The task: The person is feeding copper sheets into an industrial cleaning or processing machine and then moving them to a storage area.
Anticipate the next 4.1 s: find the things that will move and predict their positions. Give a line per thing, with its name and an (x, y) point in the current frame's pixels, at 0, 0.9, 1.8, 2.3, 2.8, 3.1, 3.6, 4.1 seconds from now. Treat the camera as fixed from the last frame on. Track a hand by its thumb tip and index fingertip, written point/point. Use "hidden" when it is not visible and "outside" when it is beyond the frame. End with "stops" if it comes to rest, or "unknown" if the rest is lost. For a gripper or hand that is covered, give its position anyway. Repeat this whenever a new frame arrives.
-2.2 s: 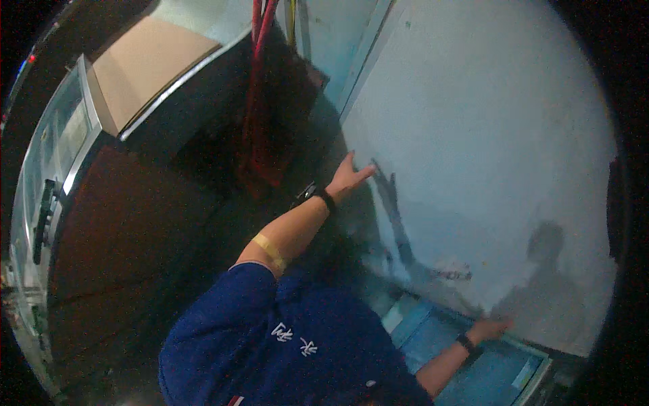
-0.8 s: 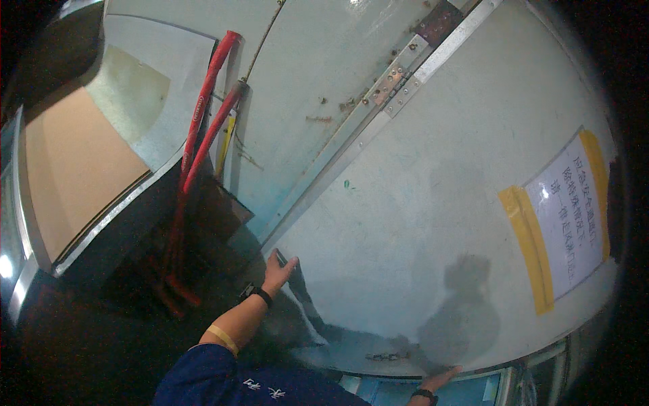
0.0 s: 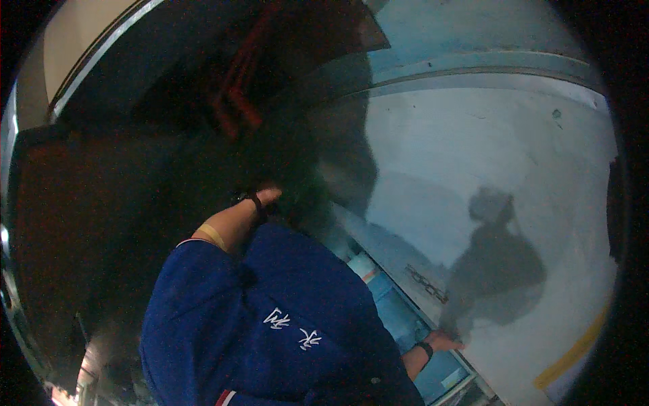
white door with taped notice and chain: (507, 218) (480, 188) (482, 180) (483, 192) (471, 180) (472, 177) hidden hidden
left hand: (281, 194)/(281, 191) (246, 174)/(247, 163) (304, 100)/(306, 95) (336, 79)/(339, 77) (349, 90)/(348, 90) (350, 87)/(352, 88) (350, 86)/(350, 83) (337, 73)/(338, 66)
right hand: (466, 345)/(464, 328) (482, 347)/(479, 328) (482, 362)/(484, 353) (479, 379)/(484, 355) (490, 356)/(490, 338) (490, 347)/(482, 345) unknown

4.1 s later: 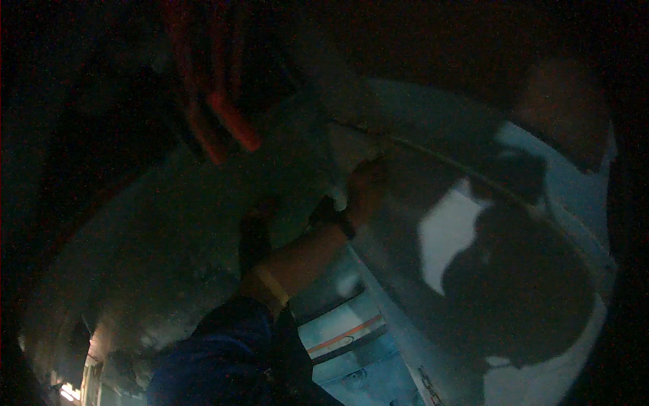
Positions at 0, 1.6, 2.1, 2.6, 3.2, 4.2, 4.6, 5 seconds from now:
white door with taped notice and chain: hidden hidden (493, 266) (499, 263) (495, 261) (482, 326) (479, 266) (479, 233)
left hand: (383, 177)/(387, 163) (355, 171)/(355, 164) (316, 218)/(320, 209) (268, 220)/(270, 214) (219, 237)/(217, 231) (196, 249)/(195, 241) (190, 255)/(189, 248) (216, 275)/(214, 269)

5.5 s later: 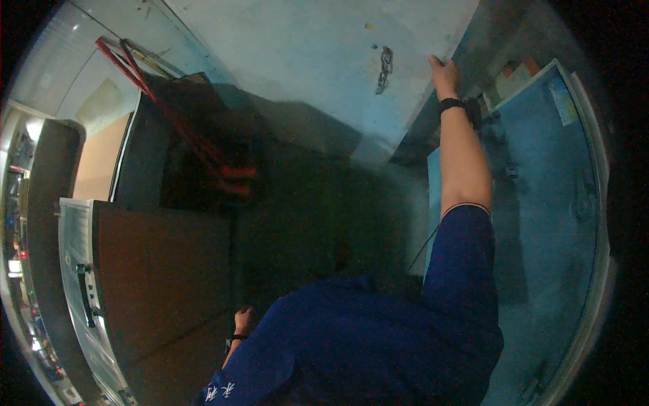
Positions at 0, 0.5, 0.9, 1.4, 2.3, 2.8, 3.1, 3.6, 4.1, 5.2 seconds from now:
white door with taped notice and chain: (335, 51) (338, 48) (344, 35) (343, 22) (348, 28) (350, 17) (350, 17) (362, 27) (356, 31) (369, 44)
left hand: (252, 309)/(253, 310) (259, 316)/(260, 319) (261, 311)/(263, 311) (269, 322)/(270, 320) (295, 211)/(293, 210) (289, 223)/(290, 226) (294, 214)/(295, 217) (300, 214)/(300, 217) (309, 187)/(312, 191) (296, 205)/(300, 209)
right hand: (429, 55)/(446, 60) (426, 69)/(444, 79) (424, 69)/(440, 77) (424, 69)/(444, 76) (442, 62)/(453, 73) (436, 60)/(447, 65) (436, 62)/(447, 73) (451, 83)/(464, 82) (454, 71)/(461, 61) (466, 90)/(475, 90)

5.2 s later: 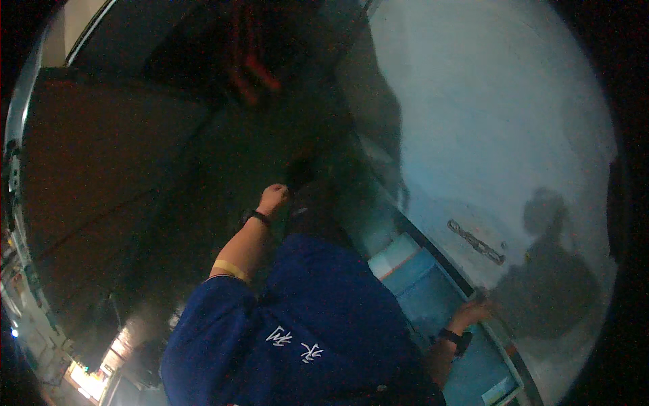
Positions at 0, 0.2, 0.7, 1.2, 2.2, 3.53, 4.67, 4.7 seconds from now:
white door with taped notice and chain: (502, 162) (501, 154) (503, 159) (510, 167) (544, 194) (516, 142) (516, 145) (519, 147)
left hand: (287, 188)/(287, 192) (268, 220)/(266, 216) (256, 171)/(254, 166) (270, 185)/(270, 185) (258, 255)/(254, 255) (215, 236)/(215, 233) (217, 232)/(217, 227) (217, 231)/(216, 227)
right hand: (485, 299)/(488, 301) (475, 292)/(485, 289) (480, 292)/(475, 292) (458, 302)/(451, 305) (443, 286)/(459, 283) (499, 257)/(498, 255) (489, 254)/(488, 259) (488, 254)/(487, 259)

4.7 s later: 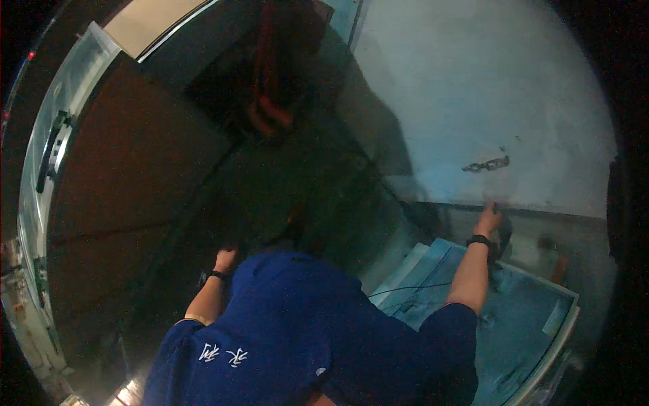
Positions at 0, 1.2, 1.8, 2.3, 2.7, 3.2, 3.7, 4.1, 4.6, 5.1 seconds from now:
white door with taped notice and chain: (477, 96) (521, 71) (515, 66) (522, 80) (528, 91) (487, 25) (505, 62) (489, 64) (459, 98) (455, 103)
left hand: (236, 248)/(235, 246) (242, 259)/(241, 259) (242, 267)/(239, 266) (227, 252)/(226, 254) (221, 242)/(219, 243) (216, 231)/(210, 227) (237, 231)/(236, 226) (226, 250)/(225, 248) (229, 260)/(225, 257) (222, 274)/(218, 271)
right hand: (493, 199)/(496, 208) (490, 203)/(494, 209) (483, 202)/(487, 209) (467, 217)/(472, 224) (450, 221)/(466, 223) (420, 237)/(444, 242) (470, 206)/(482, 210) (496, 183)/(495, 186) (503, 172)/(503, 178) (504, 165)/(505, 177)

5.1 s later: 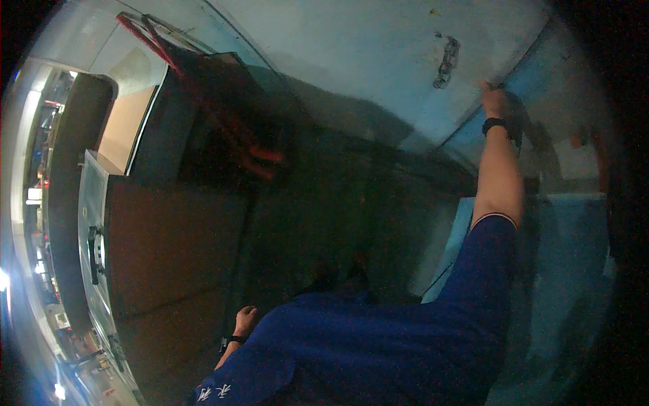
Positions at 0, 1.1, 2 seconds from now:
white door with taped notice and chain: (380, 56) (396, 59) (369, 34)
right hand: (479, 82)/(492, 95) (479, 91)/(492, 105) (355, 261)/(364, 263)

